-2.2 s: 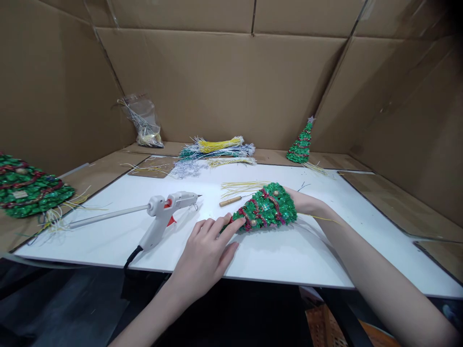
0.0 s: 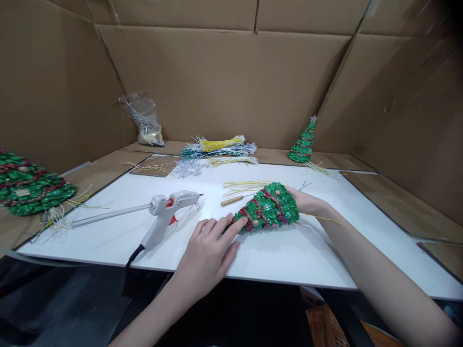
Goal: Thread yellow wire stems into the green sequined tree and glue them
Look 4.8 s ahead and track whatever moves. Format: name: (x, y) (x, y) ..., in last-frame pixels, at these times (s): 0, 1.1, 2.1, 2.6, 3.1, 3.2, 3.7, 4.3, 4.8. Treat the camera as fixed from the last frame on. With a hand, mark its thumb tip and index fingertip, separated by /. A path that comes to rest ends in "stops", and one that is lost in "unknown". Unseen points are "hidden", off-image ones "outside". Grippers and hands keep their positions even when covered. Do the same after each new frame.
white hot glue gun: (168, 209) (168, 209) (168, 209) (168, 209) (168, 209) (168, 209) (169, 210) (185, 232) (196, 235)
left hand: (236, 241)/(246, 221) (235, 245)/(245, 224) (234, 239)/(247, 221) (226, 256)/(239, 236) (135, 247)/(126, 226) (139, 239)/(122, 217) (173, 224)/(168, 224) (193, 241)/(191, 240) (193, 244)/(197, 239)
right hand: (272, 212)/(259, 199) (275, 213)/(264, 206) (274, 210)/(266, 209) (276, 212)/(269, 209) stops

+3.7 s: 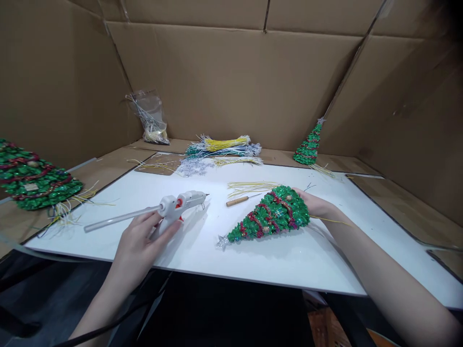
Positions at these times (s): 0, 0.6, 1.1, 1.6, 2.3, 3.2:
white hot glue gun: (176, 208) (193, 231) (204, 235) (213, 244) (215, 241) (217, 228)
left hand: (179, 223)/(174, 223) (201, 241)/(197, 240) (201, 244)/(205, 239) (205, 245)/(215, 237) (203, 237)/(216, 237) (206, 227)/(200, 236)

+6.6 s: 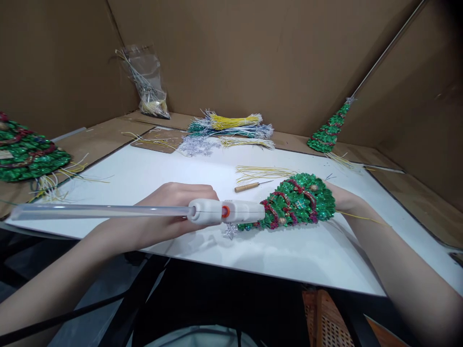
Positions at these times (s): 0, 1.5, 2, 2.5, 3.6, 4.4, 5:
white hot glue gun: (222, 212) (175, 201) (169, 195) (162, 189) stops
left hand: (212, 218)/(205, 223) (184, 215)/(177, 210) unknown

